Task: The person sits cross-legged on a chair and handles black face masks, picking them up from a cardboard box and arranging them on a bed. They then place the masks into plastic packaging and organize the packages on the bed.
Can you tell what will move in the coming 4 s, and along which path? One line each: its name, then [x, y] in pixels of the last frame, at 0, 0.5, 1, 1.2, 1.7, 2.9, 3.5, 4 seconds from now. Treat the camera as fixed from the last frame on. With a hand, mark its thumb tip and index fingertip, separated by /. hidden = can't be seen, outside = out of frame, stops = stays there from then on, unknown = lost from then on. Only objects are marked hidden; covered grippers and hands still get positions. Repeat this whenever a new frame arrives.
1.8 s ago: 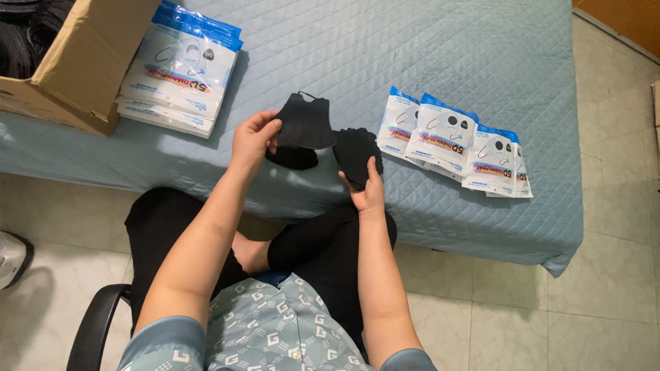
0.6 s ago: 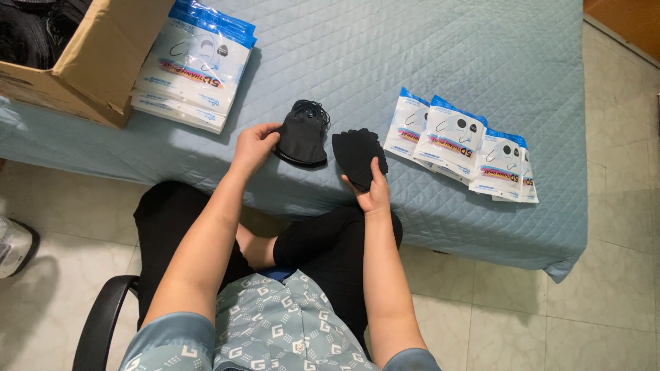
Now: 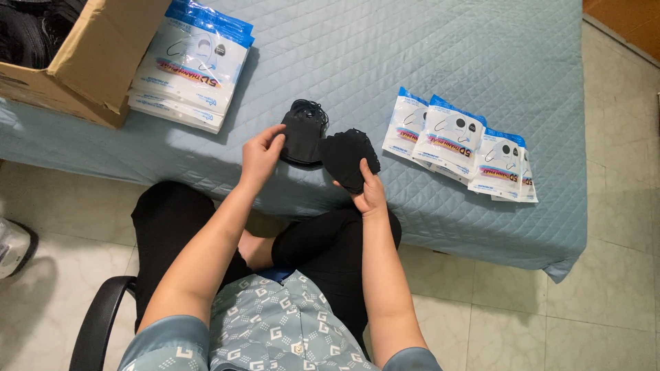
bunch of black face masks: [349, 159] [345, 162] [359, 161] [363, 156] [361, 157] [329, 169] [331, 167] [338, 164]
black face mask: hidden hidden [316, 124] [298, 129] stops
left hand: [281, 139]/[284, 128] [320, 158]/[318, 152] [290, 122]/[288, 117] [275, 129]/[273, 120] [275, 137]/[274, 125] [299, 168]/[302, 138] stops
right hand: [362, 159]/[354, 154] [352, 164]/[350, 156] [367, 155]/[358, 155] [373, 152]/[362, 152] [372, 154]/[361, 153] [336, 167]/[332, 159] [339, 166]/[333, 159] [348, 162]/[342, 156]

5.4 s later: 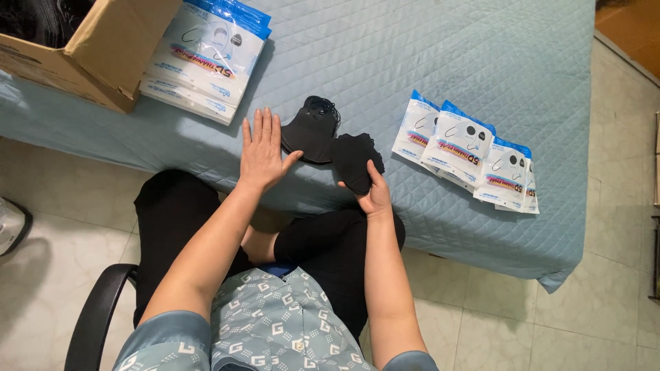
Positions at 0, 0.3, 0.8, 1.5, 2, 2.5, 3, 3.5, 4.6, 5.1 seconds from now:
bunch of black face masks: [356, 161] [357, 161] [357, 162] [347, 166] [347, 166] [368, 157] [367, 158] [360, 160] [348, 165] [369, 157]
left hand: [303, 152]/[278, 115] [304, 155]/[276, 115] [300, 161]/[273, 122] [330, 162]/[321, 141] [324, 160]/[325, 155] [301, 126]/[302, 117] [290, 131]/[293, 120] [288, 129]/[290, 119] [323, 152]/[324, 148] [292, 126]/[292, 118]
right hand: [368, 159]/[356, 156] [370, 159]/[356, 155] [372, 159]/[357, 156] [359, 165]/[352, 160] [357, 163]/[352, 155] [381, 155]/[369, 154] [385, 152]/[367, 152] [381, 155]/[361, 153] [360, 161]/[350, 158] [383, 153]/[367, 153]

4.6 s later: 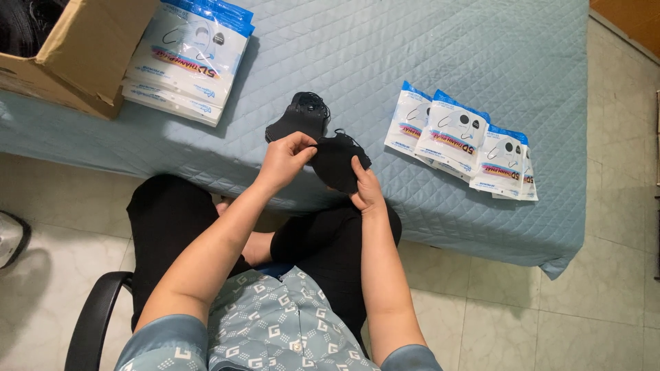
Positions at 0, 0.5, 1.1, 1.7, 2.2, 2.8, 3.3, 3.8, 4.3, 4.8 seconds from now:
bunch of black face masks: [339, 162] [360, 152] [358, 153] [349, 156] [344, 161] [356, 165] [356, 151] [353, 151] [342, 159] [340, 161]
black face mask: hidden hidden hidden hidden hidden [331, 140] [301, 129] stops
left hand: [313, 149]/[314, 145] [280, 125]/[280, 117] [276, 131]/[277, 120] [280, 134]/[283, 121] [322, 154]/[317, 135] [304, 131]/[306, 123] [276, 129]/[277, 117] [278, 132]/[277, 121] [295, 136]/[295, 119] [316, 151]/[317, 135]
right hand: [351, 157]/[342, 154] [374, 148]/[358, 148] [375, 148]/[357, 148] [370, 148]/[349, 148] [354, 155]/[346, 151] [367, 149]/[353, 146] [378, 149]/[362, 147] [371, 150]/[355, 149] [355, 155]/[347, 150] [350, 155]/[345, 150]

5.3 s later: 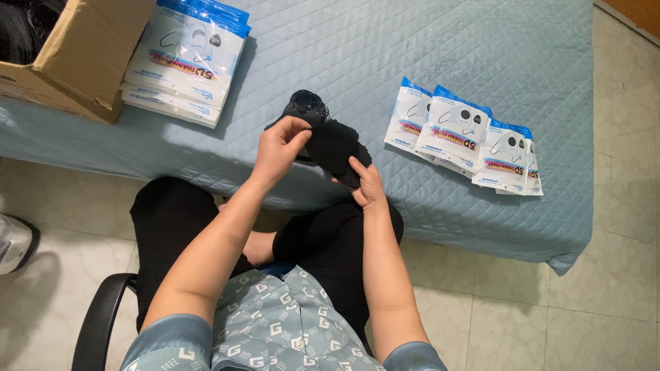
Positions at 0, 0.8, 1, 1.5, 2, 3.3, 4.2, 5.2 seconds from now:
bunch of black face masks: [349, 165] [356, 148] [353, 150] [341, 155] [339, 159] [353, 150] [342, 155] [360, 147]
black face mask: [330, 143] [301, 130] [301, 123] [301, 123] [301, 123] hidden hidden hidden
left hand: [309, 133]/[309, 128] [274, 129]/[274, 120] [273, 130]/[271, 118] [308, 143]/[306, 125] [313, 152]/[315, 143] [278, 130]/[278, 115] [315, 153]/[312, 131] [277, 118]/[274, 110]
right hand: [349, 156]/[348, 150] [356, 155]/[360, 147] [352, 157]/[357, 147] [338, 164]/[344, 148] [338, 164]/[343, 149] [369, 148]/[356, 143] [350, 155]/[351, 147] [370, 147]/[366, 145]

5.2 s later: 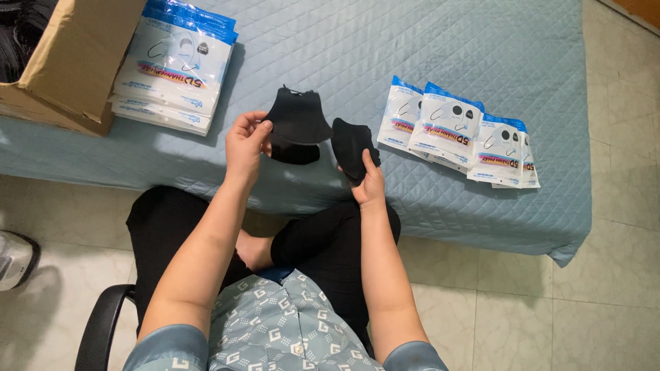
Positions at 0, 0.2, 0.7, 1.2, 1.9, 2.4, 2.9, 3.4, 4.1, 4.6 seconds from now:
bunch of black face masks: [353, 148] [354, 149] [346, 152] [334, 159] [350, 162] [335, 152] hidden hidden hidden hidden
stack of black face masks: [295, 154] [295, 154] [295, 154] [295, 154] [295, 154] [295, 154] [257, 137] [250, 155] [228, 282] [234, 356]
black face mask: [298, 117] [293, 130] [293, 135] [287, 123] hidden hidden hidden hidden hidden hidden
black face mask: hidden hidden hidden hidden [316, 128] [292, 132] hidden hidden hidden hidden
left hand: [268, 124]/[265, 116] [265, 136]/[265, 126] [265, 139]/[265, 126] [303, 147]/[301, 133] [286, 127]/[288, 118] [272, 132]/[268, 122] [289, 143]/[273, 129] [289, 159]/[284, 146] [273, 221]/[273, 208] [265, 222]/[267, 211]
right hand: [363, 148]/[358, 146] [366, 149]/[360, 148] [363, 150]/[352, 147] [346, 157]/[343, 152] [354, 151]/[350, 148] [341, 146]/[344, 142] [305, 142]/[327, 123] [318, 162]/[314, 149] [280, 228]/[280, 221] [275, 242]/[272, 228]

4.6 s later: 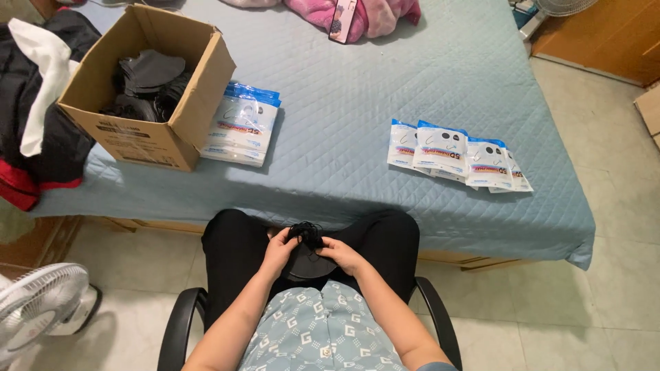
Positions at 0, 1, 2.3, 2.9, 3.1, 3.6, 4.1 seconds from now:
stack of black face masks: [306, 255] [330, 265] [326, 245] [328, 252] [330, 252] [337, 248] [344, 254]
left hand: [301, 237]/[302, 229] [320, 266]/[315, 229] [313, 241]/[298, 227] [313, 252]/[308, 236] [314, 252]/[309, 239] [318, 256]/[311, 237] [316, 256]/[315, 245]
right hand: [312, 251]/[307, 241] [309, 255]/[310, 231] [308, 248]/[309, 234] [310, 245]/[309, 237] [310, 244]/[311, 237] [315, 237]/[316, 229] [316, 238]/[316, 227]

